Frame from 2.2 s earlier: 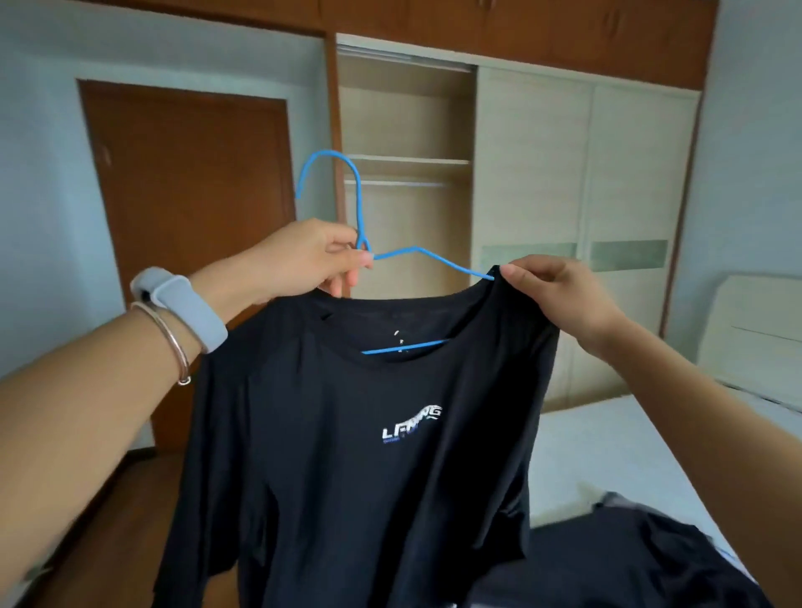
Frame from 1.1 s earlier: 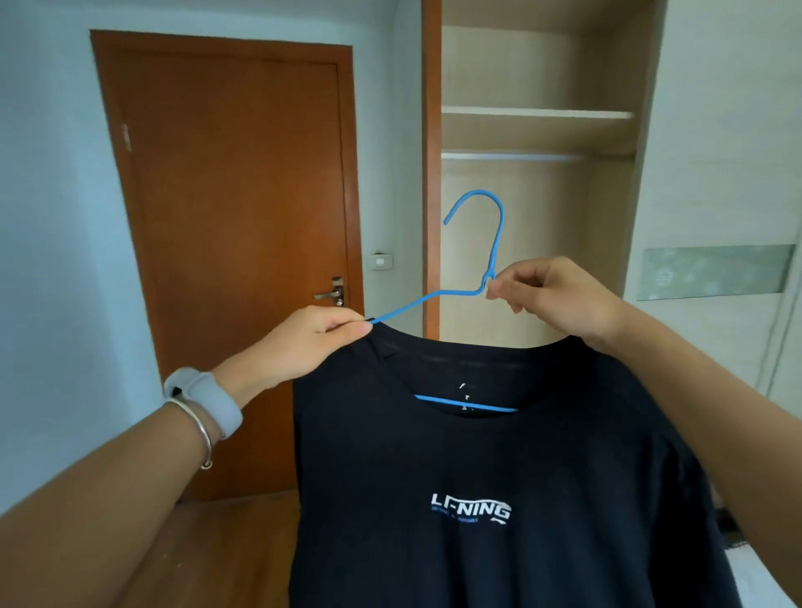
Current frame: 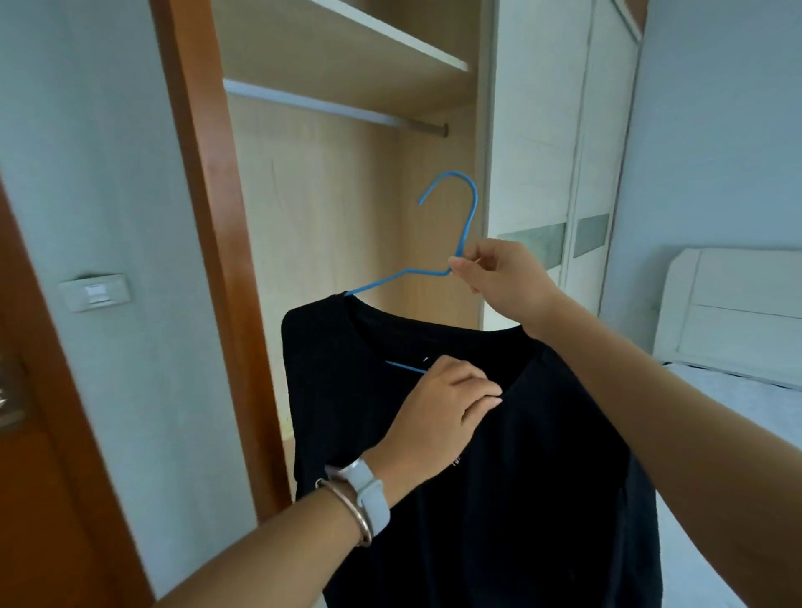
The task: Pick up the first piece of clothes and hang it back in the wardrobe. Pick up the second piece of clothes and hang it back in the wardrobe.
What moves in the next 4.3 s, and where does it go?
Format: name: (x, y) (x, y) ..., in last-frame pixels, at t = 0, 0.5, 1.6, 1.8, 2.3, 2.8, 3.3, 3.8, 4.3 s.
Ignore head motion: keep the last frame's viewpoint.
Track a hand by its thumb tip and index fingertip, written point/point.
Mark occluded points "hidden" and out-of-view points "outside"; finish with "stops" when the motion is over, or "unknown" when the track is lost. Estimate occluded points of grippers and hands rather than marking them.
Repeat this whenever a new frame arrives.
black T-shirt on blue hanger: (470, 489) (441, 388) (399, 282) (362, 272) (318, 228) (291, 228) (291, 251) (294, 255) (292, 304)
left hand: (499, 398)/(497, 396) (486, 386)/(500, 381) (368, 183)/(374, 191) (333, 176)/(338, 181) (319, 127)/(322, 137) (283, 129)/(287, 131) (284, 148)/(291, 148) (303, 263)/(294, 263) (362, 477)/(365, 474)
right hand: (450, 256)/(457, 279) (459, 235)/(461, 245) (423, 200)/(421, 206) (394, 188)/(402, 202) (327, 144)/(325, 155) (293, 139)/(291, 141) (290, 151)/(286, 154) (312, 275)/(302, 271) (357, 444)/(364, 438)

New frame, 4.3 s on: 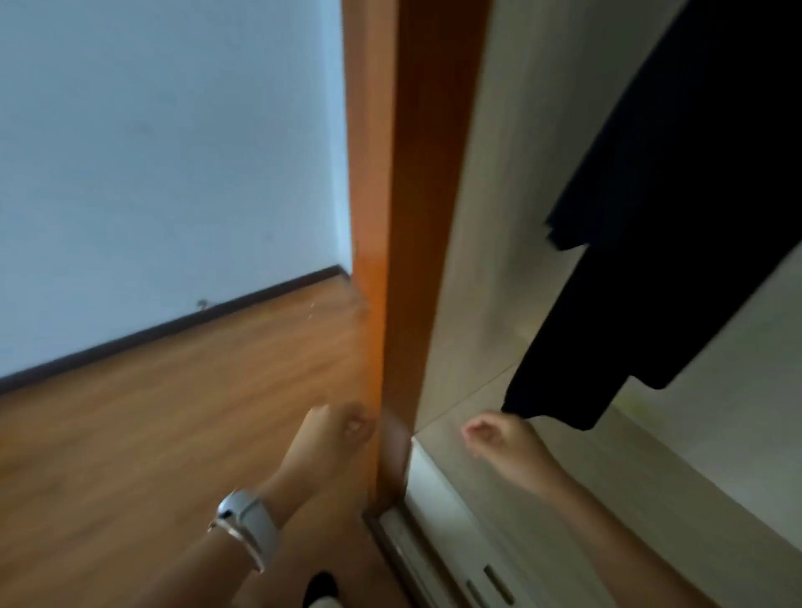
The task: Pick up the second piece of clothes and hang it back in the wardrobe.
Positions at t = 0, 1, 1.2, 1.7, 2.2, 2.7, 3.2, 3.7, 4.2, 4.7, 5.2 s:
left hand: (373, 428)/(381, 434) (89, 539)/(94, 536) (74, 537)/(90, 532) outside outside outside unknown
right hand: (464, 437)/(462, 442) (260, 399)/(257, 404) (224, 368)/(228, 376) (27, 354)/(32, 360) outside outside unknown

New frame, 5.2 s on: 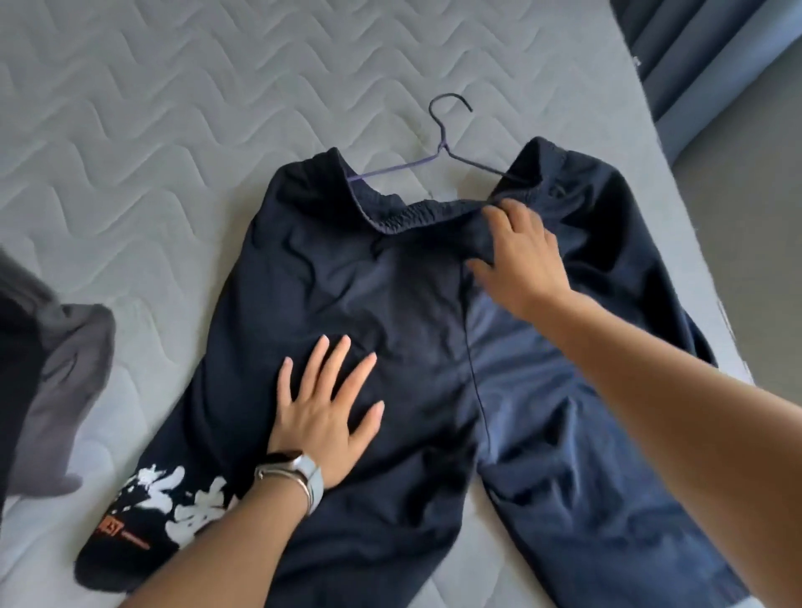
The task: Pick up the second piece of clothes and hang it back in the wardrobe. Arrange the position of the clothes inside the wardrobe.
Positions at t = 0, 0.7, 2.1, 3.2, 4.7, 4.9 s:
navy shorts on purple hanger: (451, 376) (441, 350) hidden hidden hidden hidden
right hand: (473, 259)/(485, 203) (450, 187)/(476, 183) unknown

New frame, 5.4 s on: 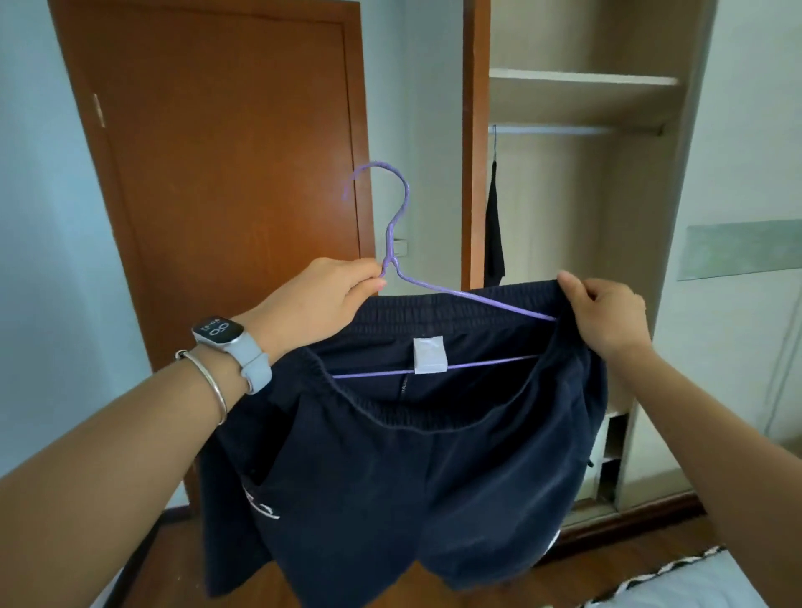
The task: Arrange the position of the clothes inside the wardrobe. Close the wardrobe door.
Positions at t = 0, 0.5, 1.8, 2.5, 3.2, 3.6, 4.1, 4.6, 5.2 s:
navy shorts on purple hanger: (407, 458) (477, 412) (602, 341) (609, 284) (585, 254) (607, 220) (617, 203) (623, 218) (611, 230)
left hand: (381, 276)/(362, 302) (462, 260)/(456, 273) (577, 261)/(583, 249) (602, 222)/(599, 229) (567, 195)/(568, 201) (592, 157)/(594, 161) (614, 146)/(615, 146) (622, 158)/(623, 157) (570, 279)/(574, 276)
right hand: (565, 270)/(589, 316) (537, 240)/(548, 263) (649, 243)/(647, 249) (620, 215)/(619, 220) (623, 205)/(624, 207) (628, 159)/(629, 161) (628, 151)/(632, 151) (640, 162)/(642, 162) (620, 266)/(619, 261)

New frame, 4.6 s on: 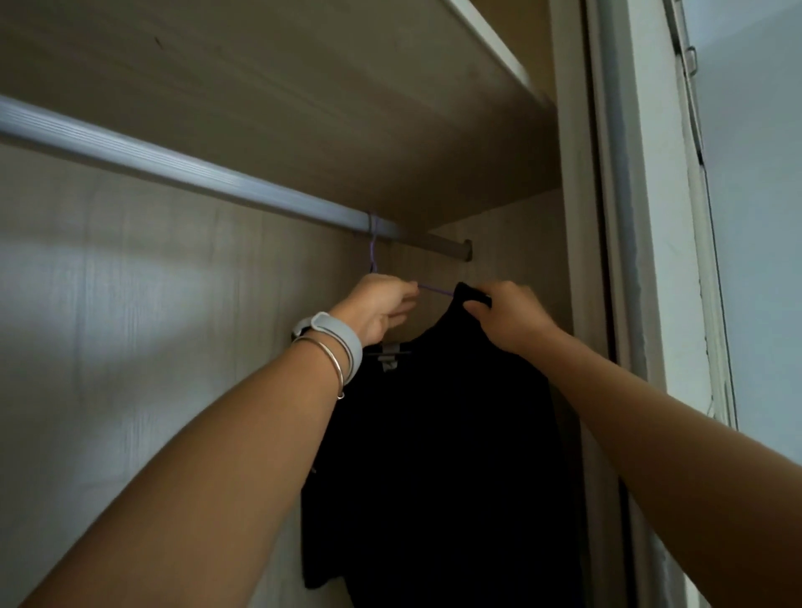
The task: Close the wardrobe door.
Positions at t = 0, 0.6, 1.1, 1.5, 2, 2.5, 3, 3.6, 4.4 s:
navy shorts on purple hanger: (445, 464) (420, 528) (420, 528) hidden hidden hidden hidden hidden hidden
left hand: (418, 287)/(418, 287) outside unknown
right hand: (467, 301)/(467, 303) outside unknown

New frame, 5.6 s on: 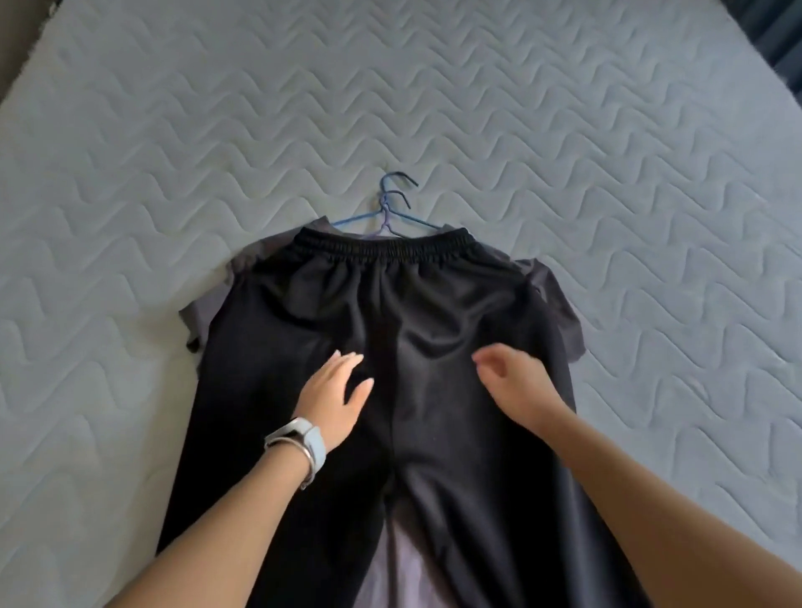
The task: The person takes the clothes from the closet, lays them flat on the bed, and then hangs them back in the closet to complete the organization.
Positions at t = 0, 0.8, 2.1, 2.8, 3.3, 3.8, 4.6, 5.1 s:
black drawstring trousers on hanger: (388, 439) (387, 393) hidden hidden hidden hidden hidden hidden
left hand: (371, 374)/(358, 348) (372, 367)/(369, 335) unknown
right hand: (481, 368)/(471, 359) (392, 219)/(393, 225) unknown

